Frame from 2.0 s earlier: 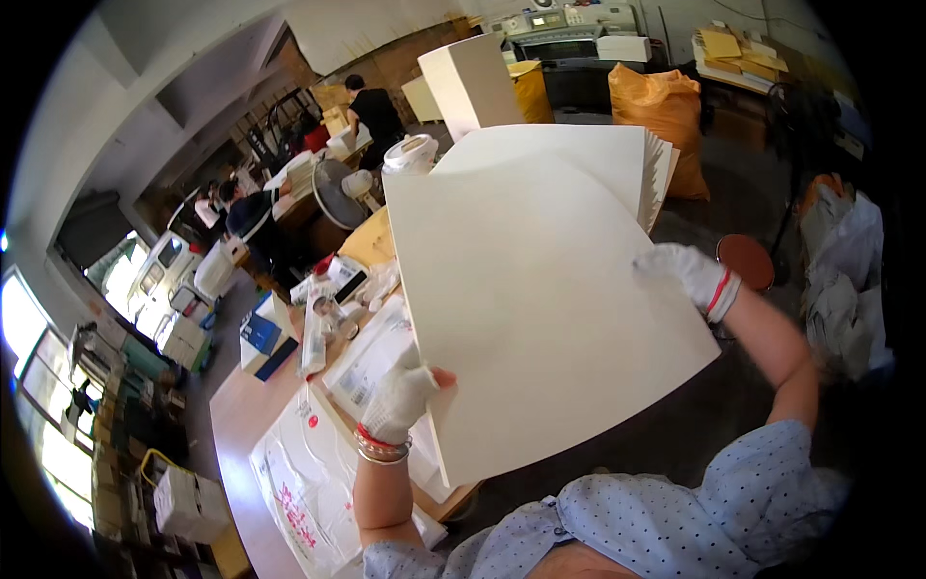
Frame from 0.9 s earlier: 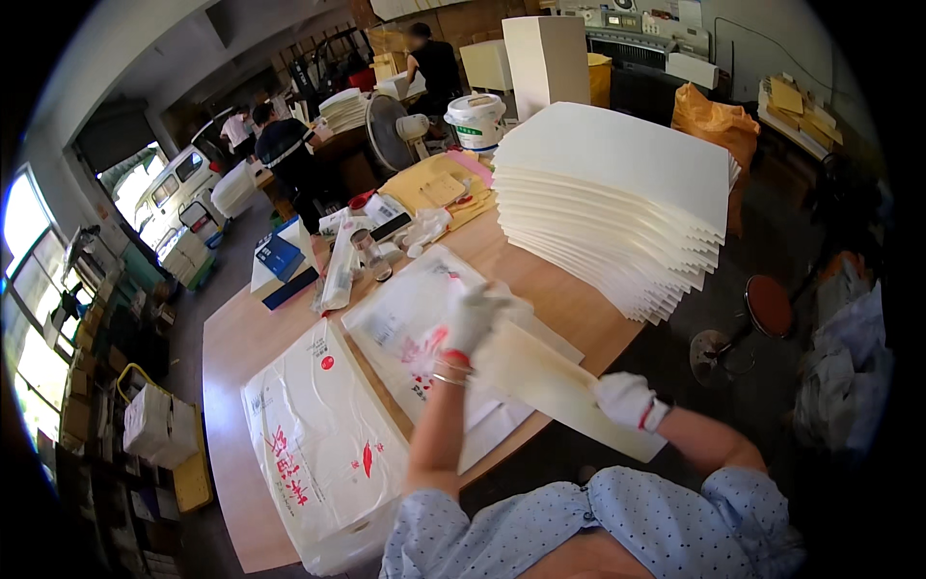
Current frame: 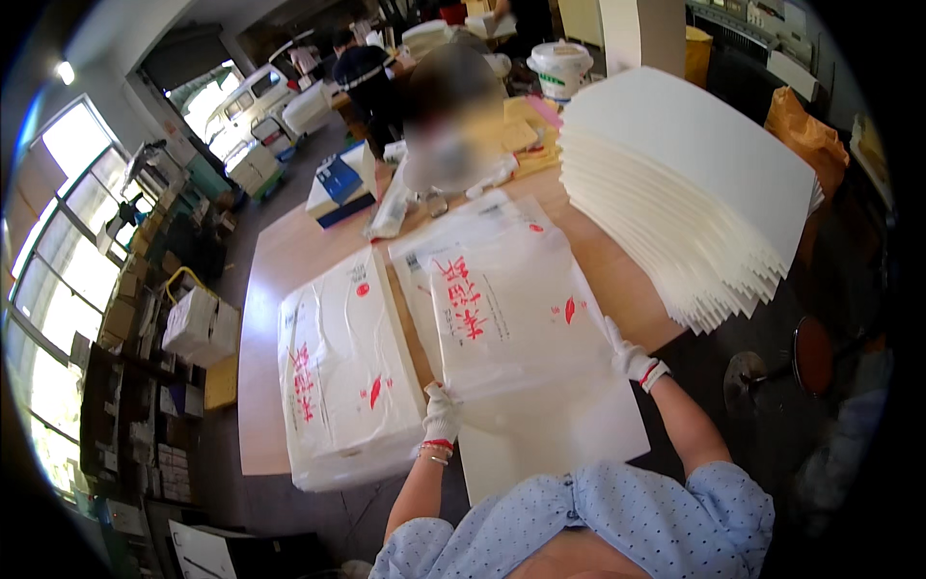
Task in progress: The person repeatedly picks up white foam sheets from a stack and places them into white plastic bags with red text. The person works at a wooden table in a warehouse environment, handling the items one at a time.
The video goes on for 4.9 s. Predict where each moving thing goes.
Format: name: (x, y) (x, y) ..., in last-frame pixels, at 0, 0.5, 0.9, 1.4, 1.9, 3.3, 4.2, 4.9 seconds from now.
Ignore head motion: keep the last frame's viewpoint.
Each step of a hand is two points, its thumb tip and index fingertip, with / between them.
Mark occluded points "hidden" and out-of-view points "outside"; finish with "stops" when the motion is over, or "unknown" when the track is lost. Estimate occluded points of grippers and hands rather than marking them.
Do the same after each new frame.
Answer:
white foam sheet: (528, 369) (539, 380) (517, 347) (326, 349) (347, 357) stops
white plastic bag with red text: (506, 301) (536, 377) (517, 348) (325, 357) (346, 363) stops
white foam sheet: hidden hidden hidden hidden (703, 152) (703, 152) (715, 143) (670, 288)
white plastic bag with red text: hidden (456, 247) (456, 247) (456, 247) (456, 247) (510, 287) (525, 328) (525, 328)
left hand: (432, 383)/(448, 386) (487, 499)/(481, 483) (466, 456)/(471, 457) (273, 455)/(270, 454) (502, 383)/(499, 376) (500, 273)/(498, 261) (639, 329)/(642, 310) (567, 356)/(588, 319)
right hand: (615, 357)/(610, 316) (644, 440)/(647, 403) (643, 384)/(641, 378) (425, 428)/(421, 427) (532, 435)/(531, 437) (496, 318)/(499, 305) (786, 220)/(787, 210) (773, 323)/(758, 317)

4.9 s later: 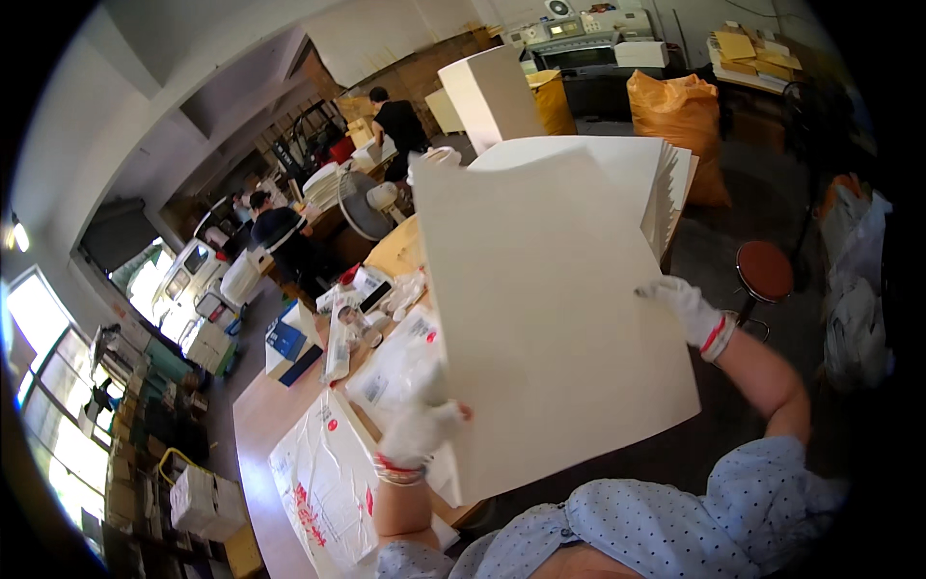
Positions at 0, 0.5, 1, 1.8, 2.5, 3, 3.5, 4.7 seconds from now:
white foam sheet: (557, 318) (561, 306) (505, 414) (494, 436) (483, 426) (331, 471) (331, 486) (331, 486)
white plastic bag with red text: (398, 369) (398, 369) (394, 391) (435, 388) (477, 423) (330, 475) (331, 490) (331, 490)
left hand: (465, 406)/(472, 375) (425, 374)/(405, 360) (503, 386)/(502, 362) (438, 488)/(433, 486) (477, 538)/(479, 537) (307, 576)/(307, 576) (492, 530)/(491, 528) (414, 405)/(420, 402)
right hand: (651, 286)/(635, 292) (597, 396)/(591, 383) (544, 418)/(541, 409) (556, 387)/(556, 379) (607, 421)/(609, 418) (439, 497)/(431, 494) (522, 498)/(525, 498) (501, 418)/(509, 419)

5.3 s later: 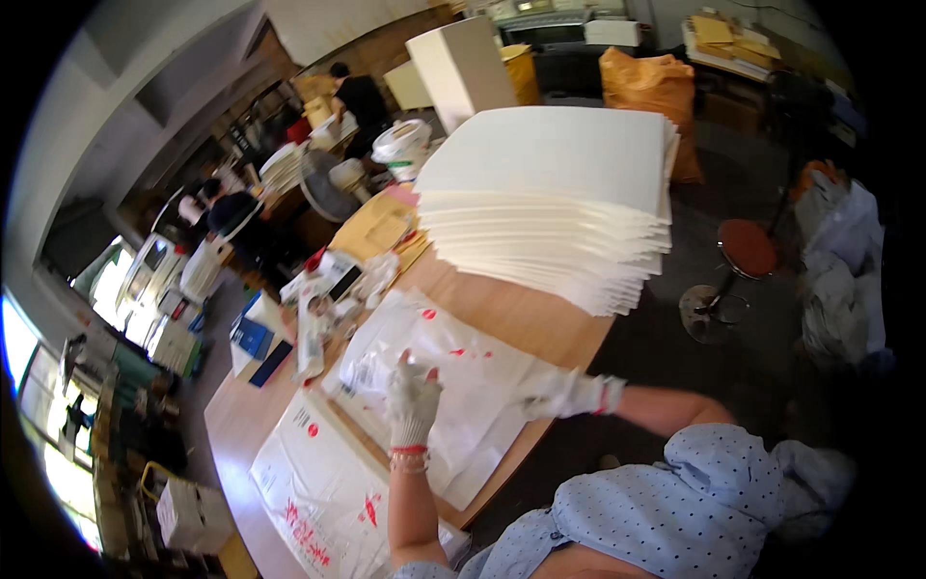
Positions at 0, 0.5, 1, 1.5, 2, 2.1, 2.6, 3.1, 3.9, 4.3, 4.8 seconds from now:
white foam sheet: (550, 156) (546, 150) (568, 313) (588, 285) (514, 394) (537, 396) (500, 400) (521, 409) (497, 420) (469, 415) (325, 501)
white plastic bag with red text: (434, 384) (428, 395) (428, 395) (428, 395) (397, 377) (430, 371) (434, 349) (461, 352) (498, 425) (470, 424) (326, 510)
left hand: (434, 376)/(406, 354) (543, 362)/(536, 336) (498, 375)/(505, 344) (465, 399)/(434, 372) (439, 342)/(444, 327) (516, 357)/(516, 333) (448, 407)/(438, 394) (438, 434)/(426, 432) (532, 535)/(522, 536) (471, 531)/(473, 534) outside
right hand: (534, 418)/(518, 400) (630, 178)/(622, 156) (681, 244)/(675, 243) (617, 379)/(615, 360) (591, 421)/(593, 417) (566, 409)/(568, 399) (539, 334)/(540, 325) (562, 338)/(552, 316) (619, 417)/(603, 396) (584, 409)/(573, 405) (434, 533)/(437, 536)

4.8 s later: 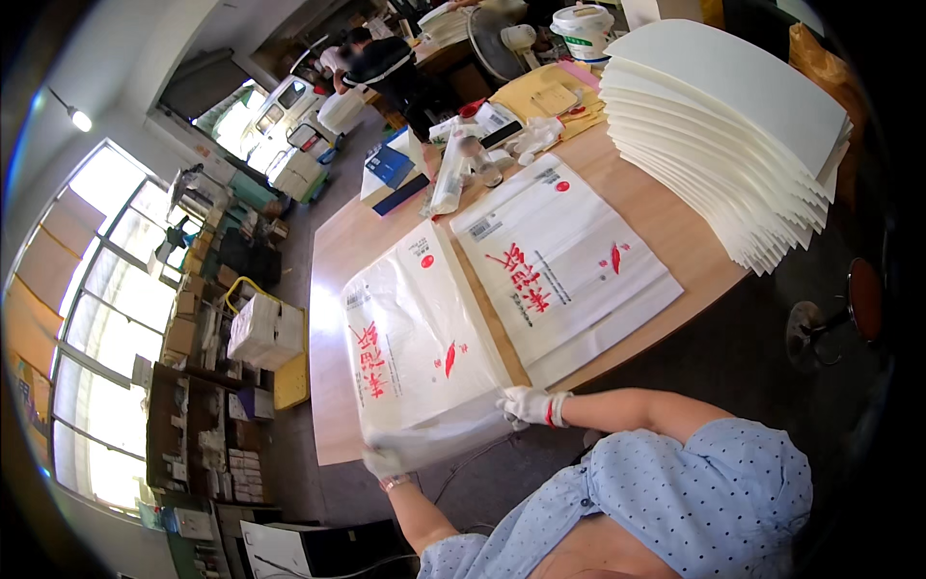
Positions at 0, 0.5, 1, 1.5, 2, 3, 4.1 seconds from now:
white foam sheet: hidden (734, 82) (734, 82) (734, 82) (734, 82) (755, 209) (623, 292)
white plastic bag with red text: (564, 263) (568, 262) (571, 254) (566, 247) (587, 249) (587, 249) (552, 221)
left hand: (361, 441)/(364, 430) (602, 338)/(597, 333) (591, 303)/(588, 309) (548, 242)/(544, 232) (557, 234)/(538, 200) (715, 330)/(712, 275) (650, 277)/(647, 244)
right hand: (503, 402)/(504, 406) (659, 374)/(657, 372) (619, 339)/(613, 343) (569, 289)/(571, 275) (759, 225)/(761, 198) (790, 294)/(784, 270) (655, 270)/(659, 253)

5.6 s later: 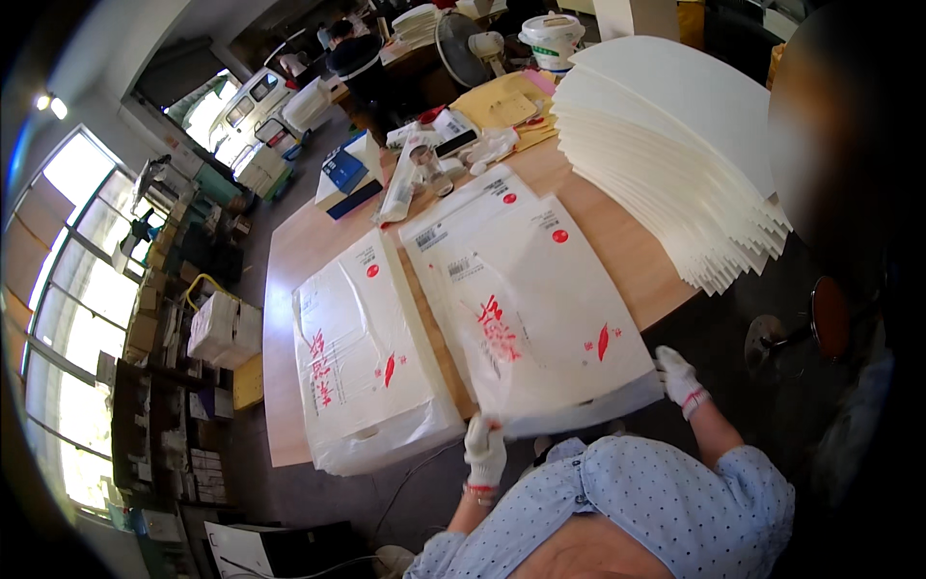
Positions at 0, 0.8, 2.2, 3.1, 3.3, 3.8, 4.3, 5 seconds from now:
white foam sheet: (538, 316) (360, 339) stops
white plastic bag with red text: (538, 318) (359, 345) stops
white foam sheet: hidden (681, 97) (681, 97) (738, 143) (718, 242) (692, 244) (563, 306) (543, 307)
white plastic bag with red text: (456, 214) (456, 214) (509, 253) (507, 257) (507, 257) (507, 257) (482, 256) (497, 231)
left hand: (494, 427)/(496, 428) (438, 457)/(434, 452) (492, 236)/(484, 215) (668, 222)/(684, 219) (625, 256)/(636, 230) (596, 334)/(594, 295) (506, 216)/(512, 206) (496, 308)/(490, 295)
right hand: (658, 358)/(651, 354) (508, 404)/(507, 407) (510, 297)/(508, 291) (744, 219)/(739, 191) (796, 261)/(791, 245) (667, 328)/(674, 313) (635, 379)/(635, 374) (602, 254)/(606, 250)

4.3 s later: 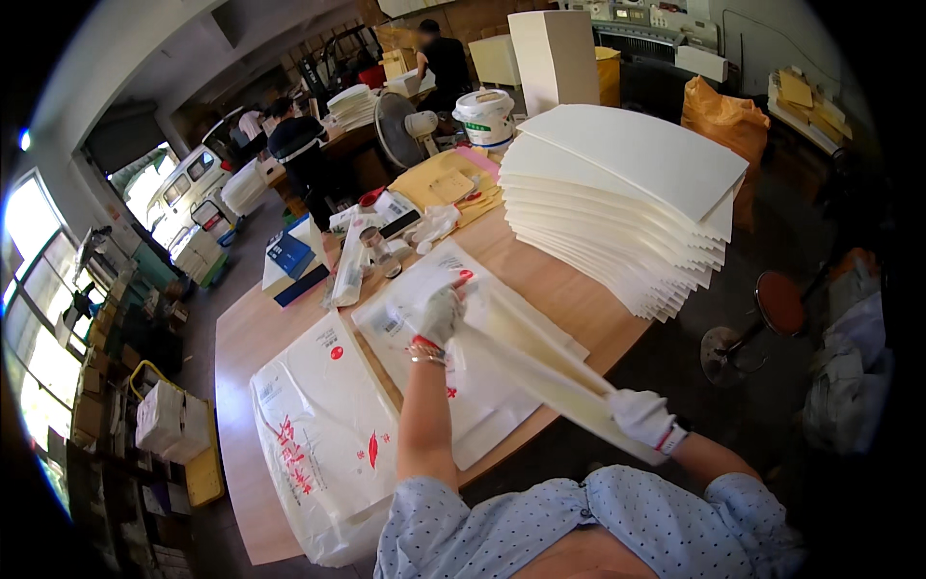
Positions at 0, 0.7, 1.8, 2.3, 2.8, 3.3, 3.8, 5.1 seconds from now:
white foam sheet: (535, 362) (509, 370) (512, 383) (338, 399) (343, 421) stops
white plastic bag with red text: (456, 326) (459, 303) (516, 385) (340, 406) (344, 427) stops
white foam sheet: (637, 152) (637, 152) (637, 152) (637, 152) (637, 152) (637, 152) (637, 152) (646, 287)
white plastic bag with red text: hidden hidden (487, 341) (487, 341) (487, 341) (485, 332) (478, 323) (490, 306)
left hand: (470, 287)/(473, 277) (466, 377)/(459, 366) (492, 507)/(491, 506) (282, 536)/(280, 529) (484, 491)/(483, 489) (506, 387)/(502, 391) (447, 338)/(449, 333) (602, 310)/(605, 291)
right hand: (618, 410)/(617, 407) (558, 311)/(560, 306) (640, 410)/(631, 400) (454, 457)/(445, 454) (525, 462)/(525, 463) (570, 420)/(565, 424) (509, 365)/(508, 357) (741, 278)/(735, 261)

